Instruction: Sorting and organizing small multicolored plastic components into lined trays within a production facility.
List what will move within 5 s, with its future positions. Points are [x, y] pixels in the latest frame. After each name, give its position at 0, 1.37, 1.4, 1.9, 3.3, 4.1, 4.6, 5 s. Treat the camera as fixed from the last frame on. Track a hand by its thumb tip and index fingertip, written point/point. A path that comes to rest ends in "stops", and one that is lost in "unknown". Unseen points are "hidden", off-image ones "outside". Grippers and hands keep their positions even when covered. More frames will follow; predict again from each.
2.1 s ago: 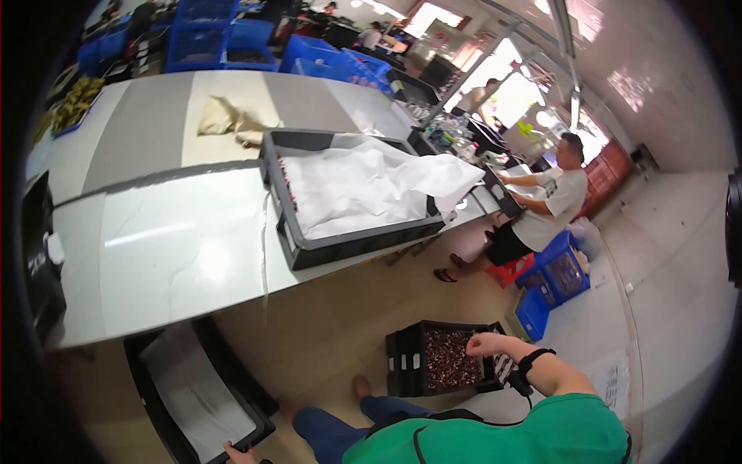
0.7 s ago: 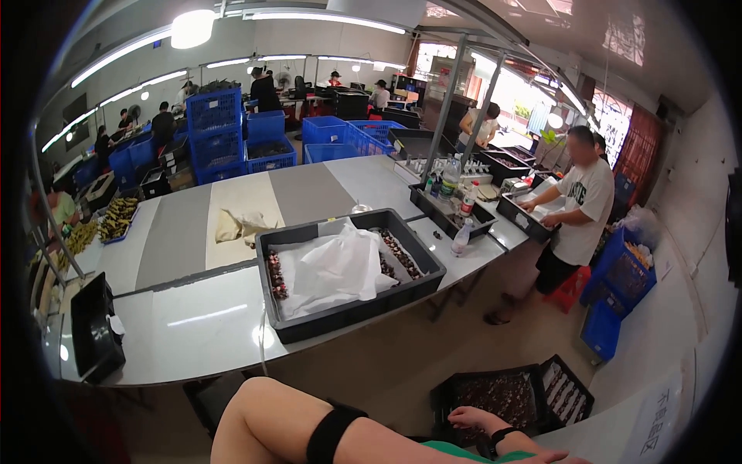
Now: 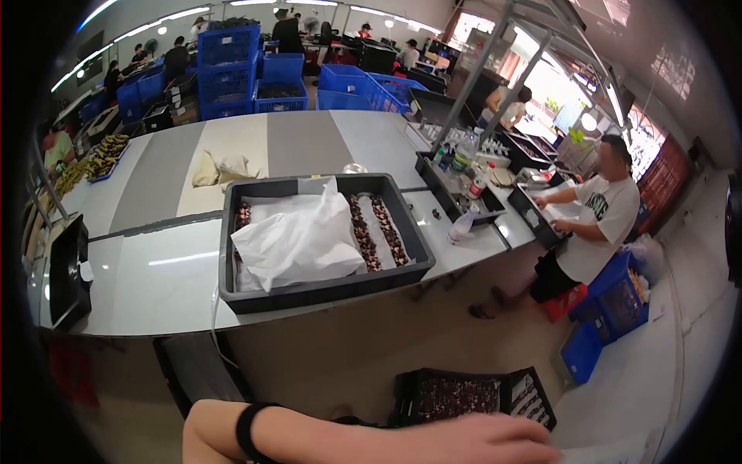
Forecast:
left hand: outside/[548, 463] [132, 355]/[139, 373] [130, 350]/[136, 369] [222, 341]/[228, 353] [246, 445]/[248, 442] [244, 453]/[246, 449] [274, 404]/[273, 404] [306, 367]/[305, 356]
right hand: [446, 441]/[450, 446] outside outside outside outside outside [451, 435]/[449, 435] [419, 342]/[416, 340]

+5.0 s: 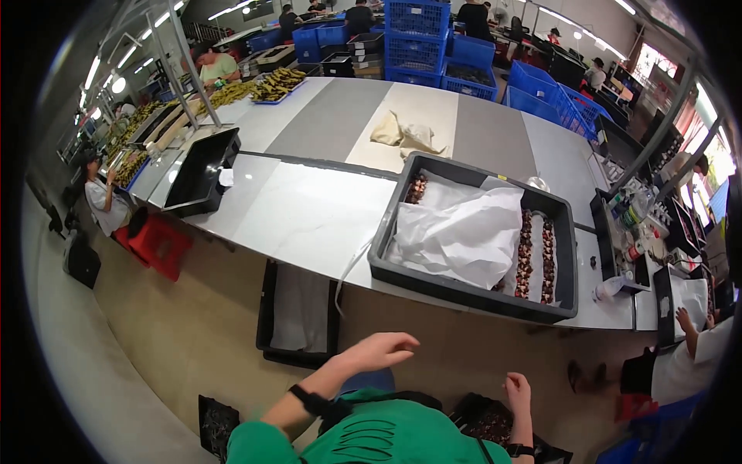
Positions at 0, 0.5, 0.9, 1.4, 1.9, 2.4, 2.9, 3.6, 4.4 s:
black tray full of small multicolored plastic pieces: [487, 425] [487, 425] [487, 425] [487, 425] [487, 425] [487, 425] [487, 425] [487, 425] [486, 451]
left hand: [409, 354]/[414, 343] [347, 249]/[346, 239] [365, 240]/[361, 220] [381, 210]/[369, 186] [473, 359]/[487, 357] [451, 400]/[449, 395] [462, 416]/[460, 410] [498, 425]/[511, 417] [542, 435]/[536, 430]
right hand: [508, 379]/[508, 376] [526, 324]/[515, 329] [527, 318]/[517, 327] [521, 334]/[509, 339] outside outside outside outside outside

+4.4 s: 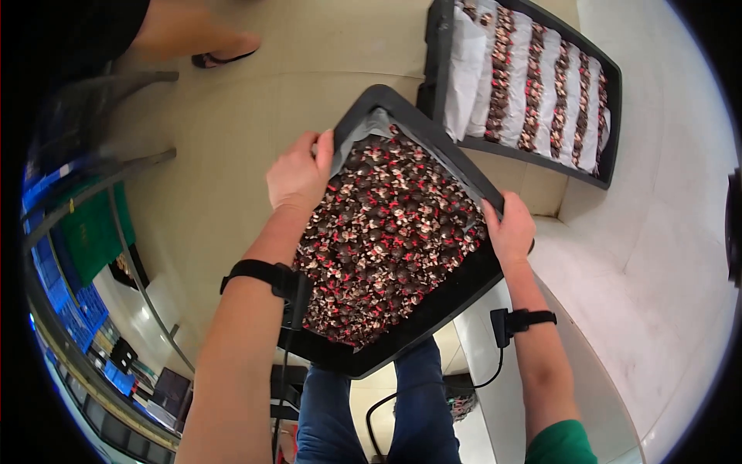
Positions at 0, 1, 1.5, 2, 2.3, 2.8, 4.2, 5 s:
handful of small brown and red plastic pieces: hidden [386, 248] [439, 254] [515, 81] [495, 70] [464, 64] [484, 5] outside
pleated white paper liner: [522, 84] [522, 84] [522, 84] [522, 84] [522, 84] [522, 84] [522, 84] [519, 68]
left hand: [327, 133]/[316, 142] [325, 135]/[313, 144] [329, 138]/[318, 145] [321, 143]/[313, 148] [316, 147]/[310, 150] [313, 148]/[309, 150] [323, 163]/[317, 158] [326, 155]/[318, 155]
right hand: [485, 205]/[500, 197] [378, 255]/[377, 241] [426, 249]/[422, 241] [509, 75]/[500, 66] [494, 64]/[486, 61] [458, 55]/[451, 60] [481, 16]/[490, 8] [468, 67]/[458, 59]

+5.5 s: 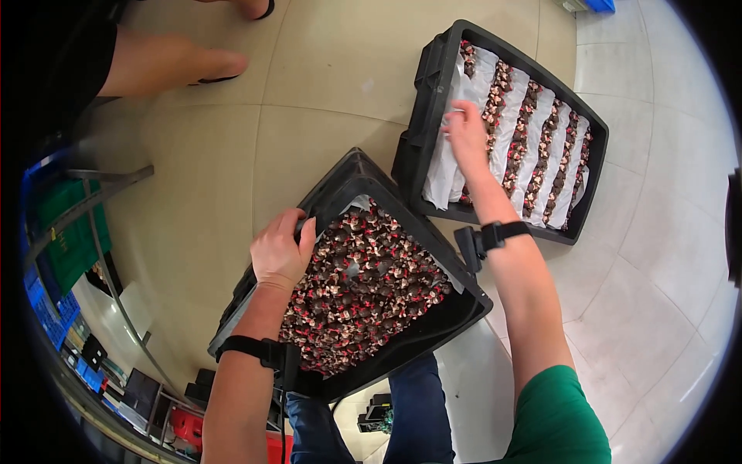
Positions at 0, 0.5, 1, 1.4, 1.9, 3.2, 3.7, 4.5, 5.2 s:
handful of small brown and red plastic pieces: hidden hidden hidden hidden [358, 299] [456, 280] [453, 173] [474, 130] [471, 115]
left hand: [310, 220]/[301, 220] [311, 217]/[306, 215] [310, 208]/[302, 206] [315, 203]/[306, 202] [310, 201]/[301, 203] [308, 209]/[297, 212] [311, 211]/[302, 214] stops
right hand: [460, 115]/[459, 102] [491, 88]/[501, 79] [498, 170]/[490, 159] [352, 318]/[355, 290] [357, 310]/[349, 294] [474, 257]/[454, 244] [454, 152]/[447, 161] [469, 105]/[468, 112] [469, 95]/[467, 87]

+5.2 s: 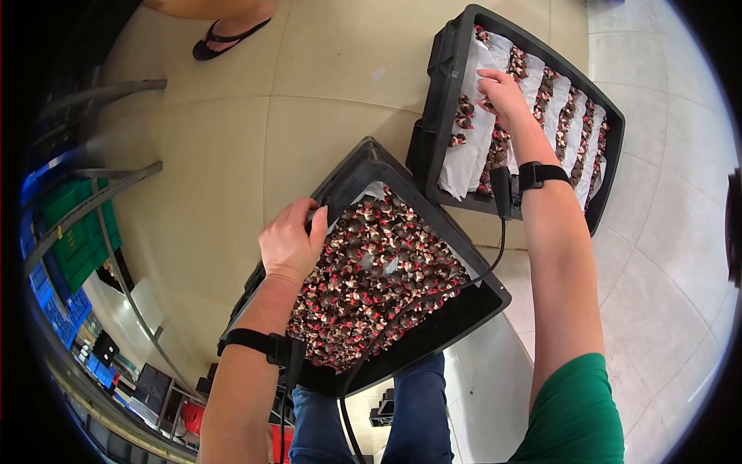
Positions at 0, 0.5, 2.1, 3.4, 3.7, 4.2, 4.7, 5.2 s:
black tray full of small multicolored plastic pieces: [373, 278] [375, 280] [379, 277] [348, 294] stops
handful of small brown and red plastic pieces: [480, 102] [469, 102] [465, 108] stops
left hand: [319, 208]/[313, 209] [322, 209]/[314, 210] [324, 206]/[317, 208] [220, 406]/[215, 397] [242, 441]/[241, 433] unknown
right hand: [477, 82]/[475, 74] [469, 99]/[473, 93] [474, 86]/[477, 69] [453, 281]/[477, 263] [396, 411]/[401, 400] [401, 427]/[406, 414] outside [357, 443]/[361, 436]

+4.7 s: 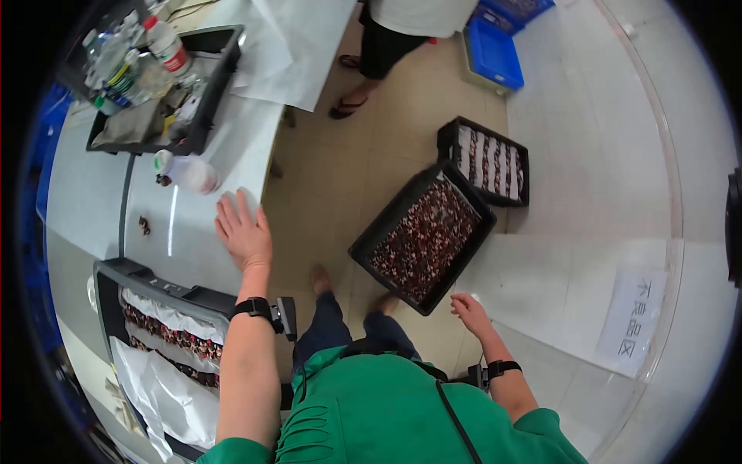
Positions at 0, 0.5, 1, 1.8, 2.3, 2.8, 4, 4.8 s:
black tray full of small multicolored plastic pieces: [423, 239] [423, 239] [423, 239] [436, 259] [430, 263] [410, 282] [411, 283] [345, 344]
left hand: [256, 208]/[236, 190] [348, 270]/[348, 251] [363, 261]/[350, 248] [375, 292]/[368, 287] [381, 306]/[377, 299] [398, 346]/[388, 347] [447, 338]/[439, 338] [408, 395]/[402, 395]
right hand: [454, 303]/[450, 300] [450, 350]/[448, 351] [455, 278]/[458, 281] [472, 285]/[472, 282] [468, 277]/[468, 273] [450, 268]/[448, 264] [463, 263]/[459, 258] [372, 338]/[363, 328]

